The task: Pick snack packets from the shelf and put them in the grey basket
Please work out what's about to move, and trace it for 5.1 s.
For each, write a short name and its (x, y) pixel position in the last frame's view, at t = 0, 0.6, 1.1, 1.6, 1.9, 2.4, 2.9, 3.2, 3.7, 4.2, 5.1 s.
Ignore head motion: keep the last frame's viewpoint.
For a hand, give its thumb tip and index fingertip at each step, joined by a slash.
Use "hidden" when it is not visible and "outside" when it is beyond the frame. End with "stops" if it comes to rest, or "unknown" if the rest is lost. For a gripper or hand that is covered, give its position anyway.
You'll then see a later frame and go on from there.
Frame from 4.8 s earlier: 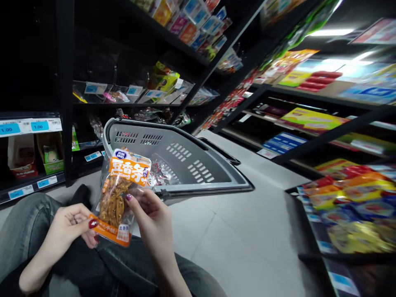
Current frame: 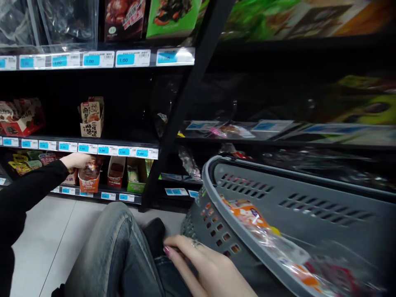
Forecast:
orange snack packet: hidden hidden (208, 265) (174, 250) (177, 250) (201, 254) (229, 265) (234, 265) (240, 268) (245, 269) outside
bunch of orange snack packets: (90, 165) (107, 222) (178, 222) (148, 222) (147, 222) (152, 229) (155, 236) (156, 236) (158, 238) (158, 237) (155, 235)
left hand: (86, 169)/(91, 166) (91, 212)/(110, 211) (181, 241)/(196, 222) (172, 246)/(170, 226) (180, 250)/(178, 232) (168, 227)/(165, 221) (160, 224)/(162, 218) (161, 224)/(161, 217) (162, 227)/(161, 217) (163, 228)/(163, 221) (162, 224)/(161, 219)

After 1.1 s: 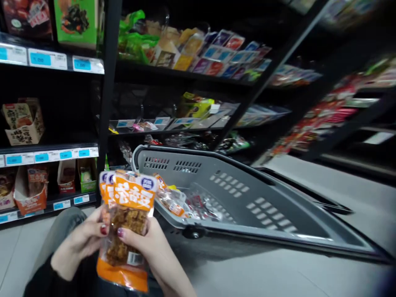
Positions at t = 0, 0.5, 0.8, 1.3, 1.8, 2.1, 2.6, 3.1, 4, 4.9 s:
orange snack packet: (127, 231) (112, 231) (114, 229) (128, 224) (140, 224) (143, 222) (146, 222) (148, 221) (147, 247) (147, 217)
bunch of orange snack packets: (108, 206) (92, 216) (91, 216) (98, 220) (104, 224) (104, 224) (106, 225) (106, 225) (104, 224) (116, 262)
left hand: (108, 222)/(121, 201) (110, 228)/(110, 211) (115, 229)/(115, 214) (109, 213)/(109, 208) (107, 212)/(108, 206) (107, 213)/(108, 206) (108, 214)/(108, 206) (109, 215)/(109, 209) (108, 212)/(108, 208) (116, 249)/(122, 235)
right hand: (117, 227)/(115, 210) (119, 213)/(114, 202) (123, 209)/(116, 204) (142, 206)/(138, 205) (155, 207)/(151, 206) (159, 207)/(155, 206) (162, 206)/(158, 206) (165, 207)/(160, 206) (156, 200)/(127, 204) (140, 205)/(132, 208)

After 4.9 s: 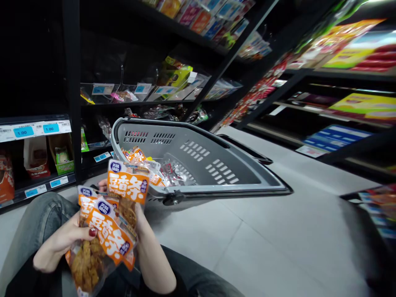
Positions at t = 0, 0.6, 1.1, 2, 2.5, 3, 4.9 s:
orange snack packet: (127, 194) (125, 196) (102, 201) (116, 191) (142, 221) (158, 220) (153, 235)
bunch of orange snack packets: (96, 243) (61, 202) (77, 220) (81, 199) (83, 200) stops
left hand: (96, 232)/(102, 214) (63, 192)/(68, 189) (81, 207)/(80, 202) (84, 191)/(86, 189) (86, 192)/(86, 191) (86, 196)/(86, 189) (80, 197)/(82, 193)
right hand: (119, 182)/(111, 187) (134, 185)/(123, 178) (104, 190)/(99, 187) (124, 182)/(119, 179) (135, 185)/(124, 188) (168, 187)/(136, 192) (148, 190)/(143, 206)

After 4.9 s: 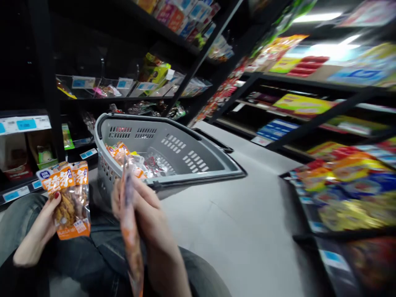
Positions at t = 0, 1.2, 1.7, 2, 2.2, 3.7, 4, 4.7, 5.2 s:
bunch of orange snack packets: (69, 200) (67, 209) (77, 219) (73, 219) (73, 222) (86, 245) (78, 230) (71, 223) (71, 223)
orange snack packet: hidden (81, 202) (99, 195) (99, 193) (99, 196) (121, 210) (110, 191) (101, 192) (102, 185)
left hand: (65, 196)/(66, 192) (55, 199)/(73, 203) (78, 215)/(82, 217) (82, 214)/(78, 221) (79, 213)/(77, 222) (94, 228)/(98, 232) (86, 218)/(84, 224) (79, 220)/(77, 225) (80, 216)/(79, 222)
right hand: (126, 182)/(123, 198) (90, 183)/(89, 193) (108, 175)/(107, 187) (108, 176)/(108, 189) (109, 175)/(108, 188) (125, 177)/(103, 183) (149, 172)/(106, 164) (117, 176)/(116, 178) (116, 176)/(116, 176)

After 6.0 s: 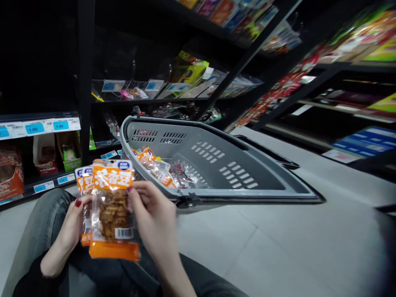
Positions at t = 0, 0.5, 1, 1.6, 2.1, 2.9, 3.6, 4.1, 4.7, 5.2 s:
bunch of orange snack packets: (86, 205) (89, 202) (94, 208) (86, 202) (88, 198) (92, 201) (93, 202) (93, 201) (94, 201) (98, 204)
orange snack packet: (114, 211) (145, 203) hidden hidden hidden hidden hidden hidden hidden hidden
orange snack packet: hidden hidden hidden (101, 202) (133, 190) (172, 218) (177, 217) (221, 124) (144, 157) (140, 158)
left hand: (85, 197)/(99, 198) (88, 201)/(84, 181) (91, 206)/(85, 180) (95, 199)/(91, 190) (85, 185)/(87, 181) (90, 189)/(90, 185) (92, 191)/(91, 183) (91, 189)/(91, 185) (91, 189)/(92, 187) (95, 191)/(97, 190)
right hand: (131, 188)/(128, 191) (162, 190)/(158, 186) (115, 188)/(109, 188) (109, 191)/(112, 196) (147, 186)/(143, 188) (183, 191)/(133, 186) (191, 187)/(136, 182) (227, 125)/(235, 129) (144, 156)/(152, 168) (131, 179)/(136, 185)

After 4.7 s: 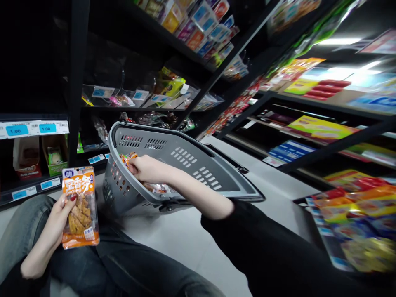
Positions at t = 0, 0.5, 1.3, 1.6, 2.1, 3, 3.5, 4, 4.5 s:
bunch of orange snack packets: (80, 207) (85, 210) (95, 236) (95, 237) (91, 269) (95, 256) (95, 252) (94, 251) (94, 234)
orange snack packet: hidden hidden (121, 193) (123, 191) (152, 221) (131, 207) (131, 203) (131, 201) (155, 183)
left hand: (78, 195)/(78, 192) (81, 197)/(84, 195) (96, 217)/(106, 213) (96, 217)/(106, 211) (89, 232)/(108, 231) (103, 235)/(109, 233) (102, 233)/(109, 229) (101, 231)/(107, 229) (94, 220)/(97, 221)
right hand: (130, 161)/(137, 173) (119, 185)/(123, 190) (133, 194)/(130, 198) (135, 194)/(131, 198) (144, 196)/(135, 203) (149, 193)/(141, 191) (151, 196)/(140, 191) (152, 197)/(139, 192) (162, 194)/(159, 193)

